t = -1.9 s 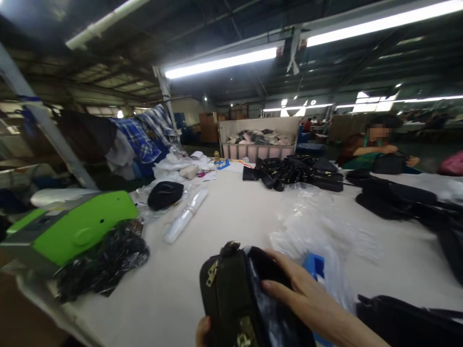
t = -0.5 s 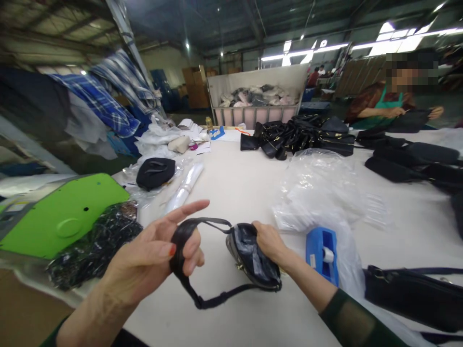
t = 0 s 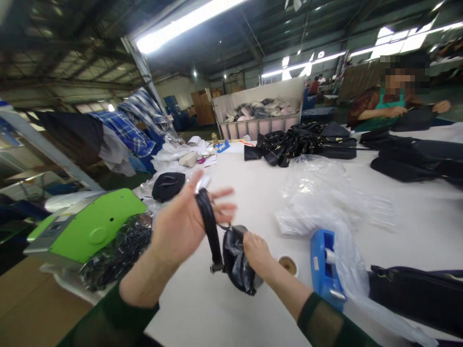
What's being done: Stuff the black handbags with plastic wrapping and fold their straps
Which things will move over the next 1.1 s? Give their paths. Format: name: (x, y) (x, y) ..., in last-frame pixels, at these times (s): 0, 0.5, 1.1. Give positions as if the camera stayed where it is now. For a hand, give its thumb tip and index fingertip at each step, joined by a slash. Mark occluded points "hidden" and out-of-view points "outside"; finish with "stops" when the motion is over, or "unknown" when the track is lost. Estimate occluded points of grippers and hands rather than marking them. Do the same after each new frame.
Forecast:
black handbag with strap: (240, 260) (235, 286) (234, 284)
left hand: (191, 189)/(203, 171) (203, 220)/(210, 187) (196, 195)/(184, 183)

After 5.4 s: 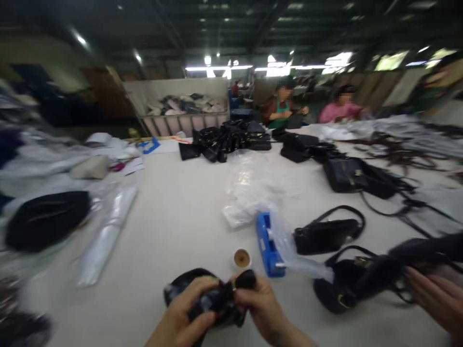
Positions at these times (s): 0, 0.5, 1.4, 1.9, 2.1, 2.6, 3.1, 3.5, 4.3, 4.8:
black handbag with strap: (199, 297) (194, 305) (197, 316) (200, 310) (201, 305) (201, 294) (200, 284) (203, 291) (189, 292) (177, 313)
left hand: (212, 326)/(213, 291) (223, 333)/(224, 307) (197, 286)/(204, 283) (204, 274)/(211, 274) (188, 282)/(195, 280) (190, 261)/(196, 259) (176, 254)/(182, 255) (151, 273)/(157, 275) (111, 300)/(98, 321) (107, 307)/(119, 296)
right hand: (279, 270)/(273, 275) (245, 279)/(241, 274) (228, 261)/(225, 260) (220, 255)/(210, 251) (246, 231)/(241, 230) (213, 258)/(218, 227) (184, 314)/(191, 289) (215, 287)/(217, 282) (216, 275)/(216, 277) (209, 285)/(208, 290)

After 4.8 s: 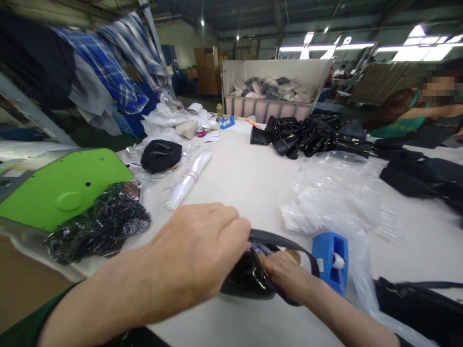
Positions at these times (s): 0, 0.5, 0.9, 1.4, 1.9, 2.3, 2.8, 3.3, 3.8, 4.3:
black handbag with strap: (252, 273) (253, 281) (251, 277) (240, 279) (232, 295) (232, 297) (235, 308) (237, 304) (237, 303) (236, 309)
left hand: (244, 241)/(243, 236) (239, 228)/(238, 229) (243, 225)/(244, 226) (230, 218)/(228, 220) (195, 234)/(193, 238) (200, 245)/(200, 246) (263, 294)/(270, 283) (257, 278)/(258, 270) (241, 265)/(243, 263) (263, 278)/(260, 271)
right hand: (266, 266)/(261, 269) (268, 262)/(261, 266) (293, 273)/(287, 263) (256, 257)/(258, 234) (270, 256)/(267, 247) (273, 269)/(270, 269) (279, 274)/(274, 275) (269, 281)/(265, 284) (286, 282)/(284, 300) (275, 280)/(278, 293)

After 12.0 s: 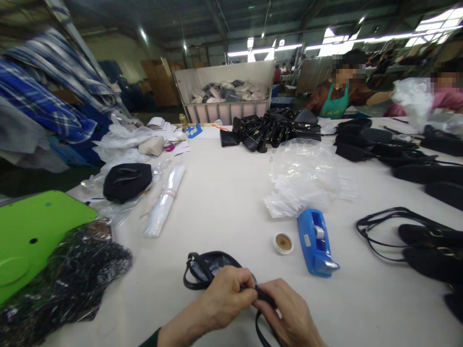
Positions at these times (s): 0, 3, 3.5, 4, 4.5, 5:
black handbag with strap: (219, 274) (226, 286) (216, 273) (229, 289) (225, 274) (225, 274)
left hand: (252, 295)/(251, 300) (262, 302)/(271, 277) (251, 302)/(247, 294) (216, 262)/(219, 263) (212, 241)/(214, 246) (211, 238)/(212, 244)
right hand: (260, 300)/(257, 292) (274, 301)/(265, 289) unknown

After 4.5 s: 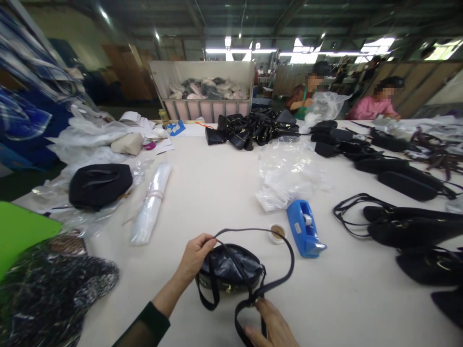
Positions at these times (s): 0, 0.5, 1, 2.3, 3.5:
black handbag with strap: (230, 270) (233, 270) (241, 274) (248, 259) hidden
left hand: (216, 239)/(216, 244) (214, 236)/(214, 243) (226, 242)/(218, 252) (268, 277)/(295, 266) unknown
right hand: (248, 333)/(250, 302) (277, 309)/(268, 320) (328, 306)/(317, 299) (318, 287)/(306, 283) outside

